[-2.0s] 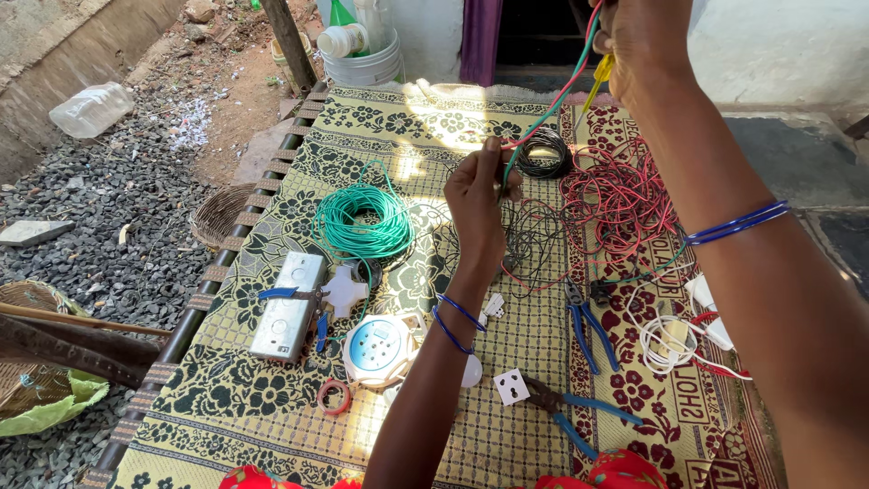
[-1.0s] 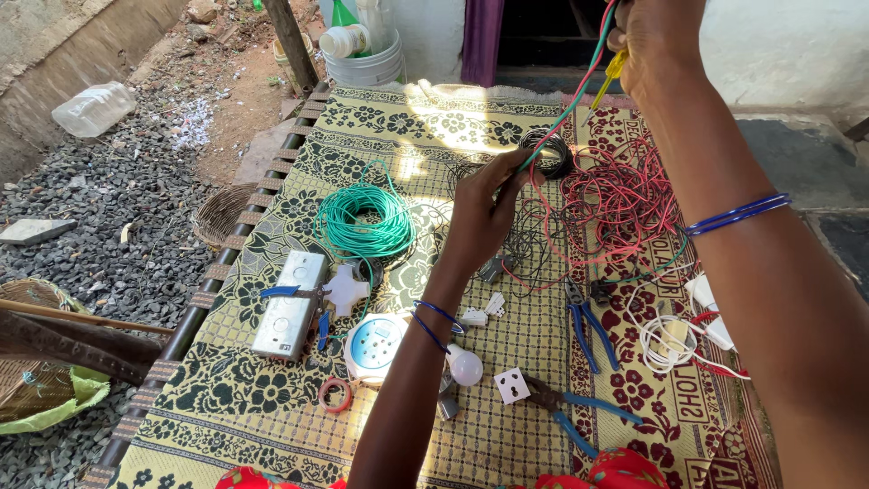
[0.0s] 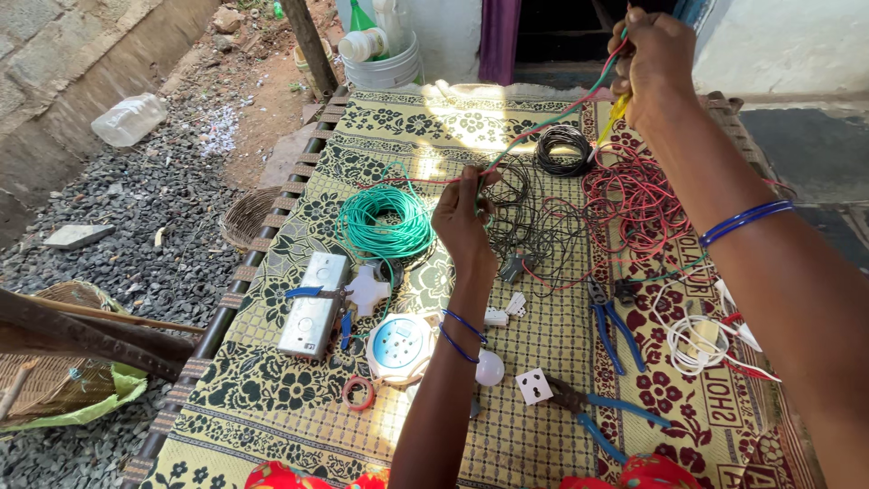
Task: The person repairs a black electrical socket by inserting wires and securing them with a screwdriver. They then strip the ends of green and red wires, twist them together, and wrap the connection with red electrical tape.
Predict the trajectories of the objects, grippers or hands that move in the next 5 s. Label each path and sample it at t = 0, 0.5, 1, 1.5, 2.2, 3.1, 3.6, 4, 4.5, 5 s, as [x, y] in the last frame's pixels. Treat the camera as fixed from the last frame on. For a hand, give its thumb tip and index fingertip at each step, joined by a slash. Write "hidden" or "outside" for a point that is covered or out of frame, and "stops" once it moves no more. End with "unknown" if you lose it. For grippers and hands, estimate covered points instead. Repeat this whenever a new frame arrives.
twisted red and green wires: [543, 124] [554, 184] [561, 215] [588, 220] [581, 195] [561, 193] [579, 196] [546, 188] [596, 197] [516, 169]
yellow screwdriver: [615, 115] [597, 157] [609, 193] [639, 186] [643, 205] [627, 152] [662, 183] [623, 165] [665, 121] [584, 118]
left hand: [471, 171]/[483, 176] [505, 224]/[498, 212] [499, 250]/[503, 242] [536, 262]/[535, 252] [505, 226]/[518, 213] [479, 196]/[454, 176] [501, 225]/[500, 216] [459, 228]/[463, 237] [525, 273]/[525, 277] [434, 238]/[450, 240]
right hand: [633, 12]/[624, 32] [644, 70]/[625, 88] [667, 118]/[650, 129] [706, 109]/[692, 119] [680, 134]/[672, 146] [691, 69]/[677, 83] [712, 140]/[707, 142] [673, 84]/[671, 99] [729, 40]/[725, 55] [616, 18]/[613, 39]

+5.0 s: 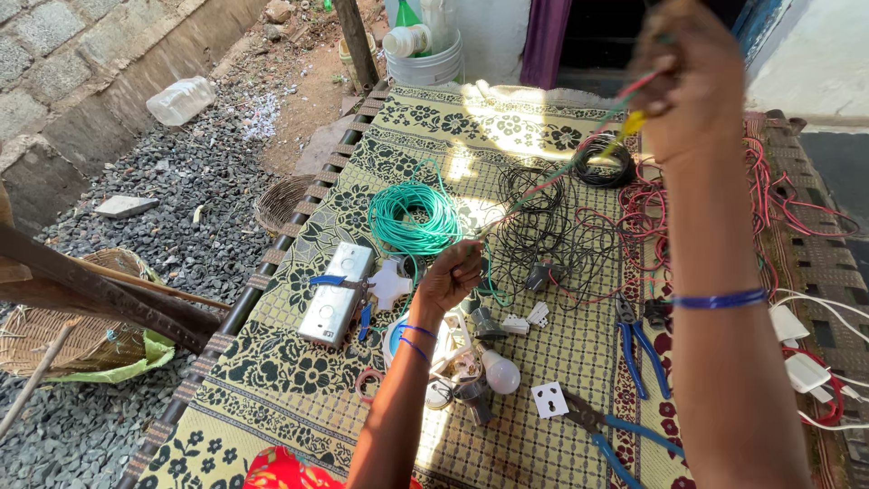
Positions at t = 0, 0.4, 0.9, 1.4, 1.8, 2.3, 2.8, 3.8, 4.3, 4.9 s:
twisted red and green wires: [550, 181] [569, 202] [576, 223] [540, 225] [523, 211] [530, 202] [522, 205] [537, 195] [541, 186] [541, 196]
yellow screwdriver: [625, 132] [659, 203] hidden hidden hidden hidden hidden hidden hidden hidden
left hand: [463, 245]/[478, 247] [468, 215]/[470, 236] [497, 199]/[499, 219] [510, 199]/[513, 224] [511, 214]/[506, 192] [506, 221]/[511, 200] [481, 199]/[471, 195] [507, 235]/[507, 222] [498, 220]/[500, 203] [485, 215]/[492, 196]
right hand: [663, 31]/[660, 52] [703, 116]/[695, 141] [669, 235]/[678, 251] [532, 215]/[531, 204] [531, 214]/[529, 208] [542, 208]/[527, 196] [538, 214]/[524, 203] [560, 177]/[553, 174] [568, 183]/[561, 179] [564, 193]/[556, 190]

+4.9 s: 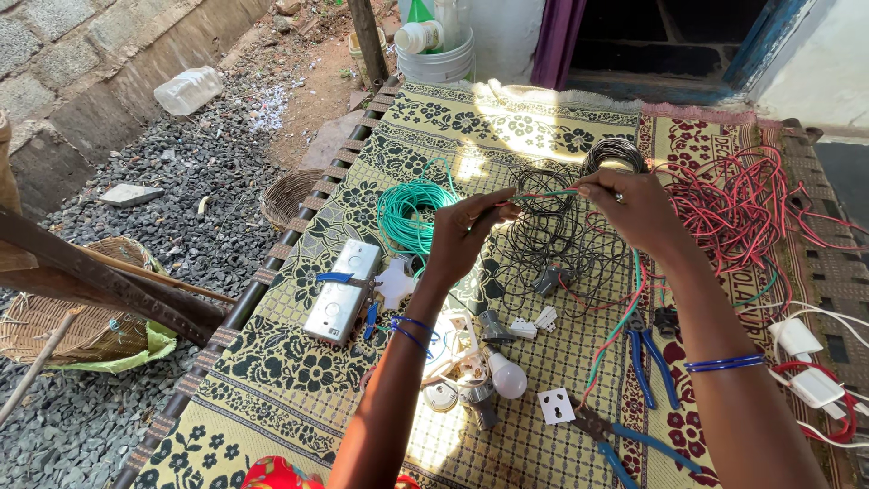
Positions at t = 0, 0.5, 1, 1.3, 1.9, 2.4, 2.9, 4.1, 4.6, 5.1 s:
twisted red and green wires: [559, 193] [528, 205] [502, 226] [496, 223] [501, 234] [497, 226] [494, 233] [453, 189] [531, 252] [527, 261]
yellow screwdriver: hidden hidden [623, 220] [612, 226] [605, 251] [599, 270] [586, 287] [610, 280] [559, 327] [564, 337]
left hand: [501, 209]/[509, 190] [471, 193]/[474, 189] [458, 191]/[464, 194] [460, 196]/[457, 194] [450, 186]/[448, 175] [445, 201]/[436, 208] [444, 208]/[462, 202] [371, 73]/[379, 79] [515, 240]/[510, 219] [517, 222]/[535, 222]
right hand: [583, 191]/[574, 188] [550, 214]/[547, 205] [529, 242]/[520, 236] [525, 240]/[514, 234] [503, 253]/[508, 250] [515, 248]/[518, 245] [500, 249]/[509, 246] [525, 275]/[519, 261] [534, 265]/[534, 286] [541, 269]/[525, 279]

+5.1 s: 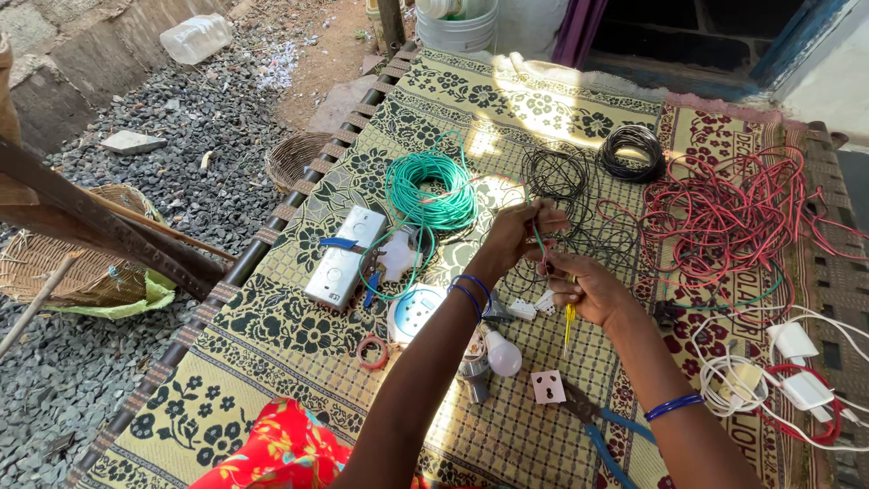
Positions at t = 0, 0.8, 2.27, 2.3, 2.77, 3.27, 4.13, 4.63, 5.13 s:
twisted red and green wires: [539, 242] [532, 238] [502, 200] [503, 203] [543, 188] [539, 188] [554, 125] [619, 128] [694, 130]
red electrical tape roll: [371, 352] [371, 352] [371, 352] [371, 352] [371, 352] [371, 352] [371, 352] [387, 364] [434, 349]
left hand: [533, 201]/[551, 203] [516, 183]/[533, 188] [460, 91]/[467, 109] [459, 88]/[468, 107] [498, 100]/[503, 109] [465, 119]/[484, 122] [476, 57]/[500, 60] unknown
right hand: [553, 251]/[536, 260] [531, 268]/[538, 270] [563, 318]/[569, 308] [561, 320]/[567, 308] [551, 326]/[559, 318] [503, 343]/[509, 342] [398, 373]/[389, 360] [410, 374]/[401, 364] [448, 349]/[462, 343]

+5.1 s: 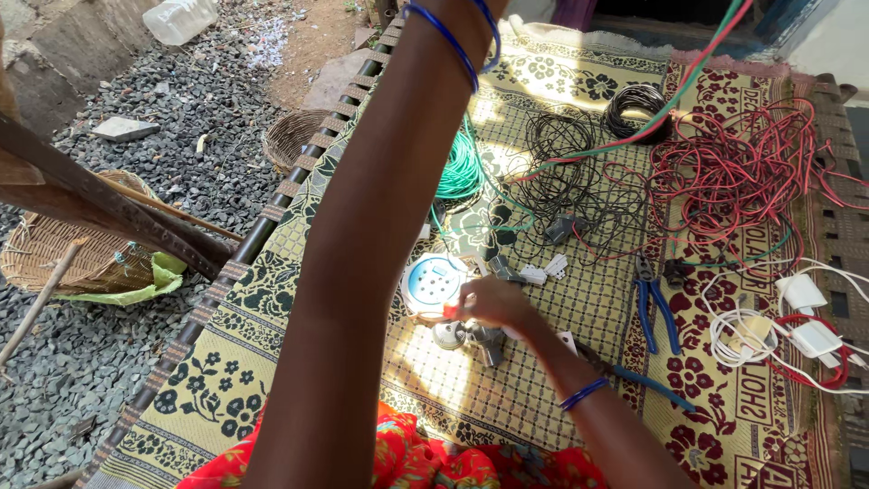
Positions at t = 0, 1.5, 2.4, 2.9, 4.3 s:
twisted red and green wires: [686, 84] [630, 215] [658, 239] [652, 234] [681, 228]
yellow screwdriver: hidden [701, 233] [679, 221] [690, 221] [691, 218]
red electrical tape roll: [440, 312] [687, 157] [699, 148] stops
left hand: outside [641, 141]/[640, 160] [654, 156]/[660, 161] [652, 155]/[657, 165] [640, 150]/[669, 139]
right hand: [451, 316]/[464, 310] [753, 148]/[692, 159] [712, 130]/[710, 133] [732, 128]/[723, 142] [703, 138]/[703, 126]

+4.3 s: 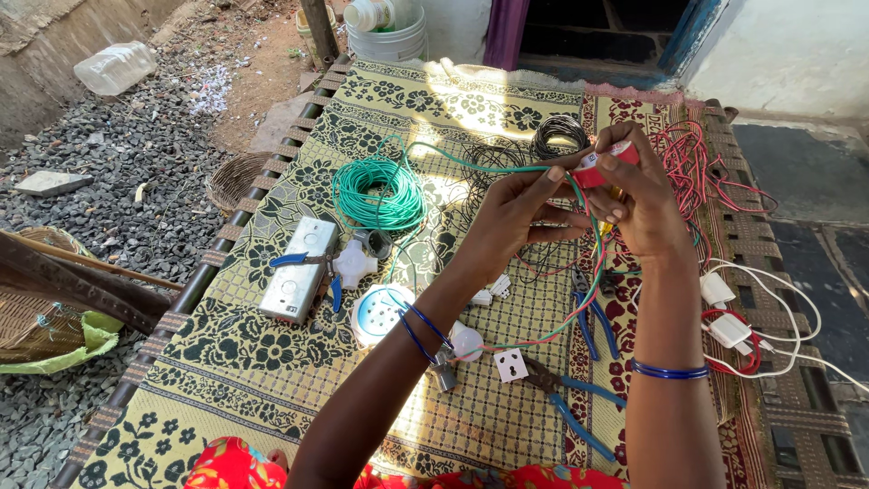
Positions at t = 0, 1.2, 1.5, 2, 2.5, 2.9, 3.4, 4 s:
twisted red and green wires: [596, 238] [572, 218] [583, 213] [613, 231] [606, 226] [607, 228] [588, 223] [568, 228]
yellow screwdriver: [604, 228] hidden hidden hidden hidden hidden [596, 228] [583, 227]
red electrical tape roll: [606, 166] [544, 185] [532, 176] [549, 182] [538, 177] [530, 168] [547, 153] [556, 154]
left hand: [553, 171]/[579, 160] [523, 147]/[532, 140] [527, 143]/[542, 140] [540, 167]/[550, 146] [552, 198]/[551, 138] [544, 193]/[552, 123] [543, 175]/[550, 137] [527, 159]/[542, 147]
right hand: [603, 158]/[605, 148] [523, 228]/[545, 162] [583, 149]/[578, 138] [578, 154]/[578, 149] [568, 169]/[569, 159] [565, 177]/[569, 167] [572, 164]/[562, 160] [598, 139]/[566, 132]

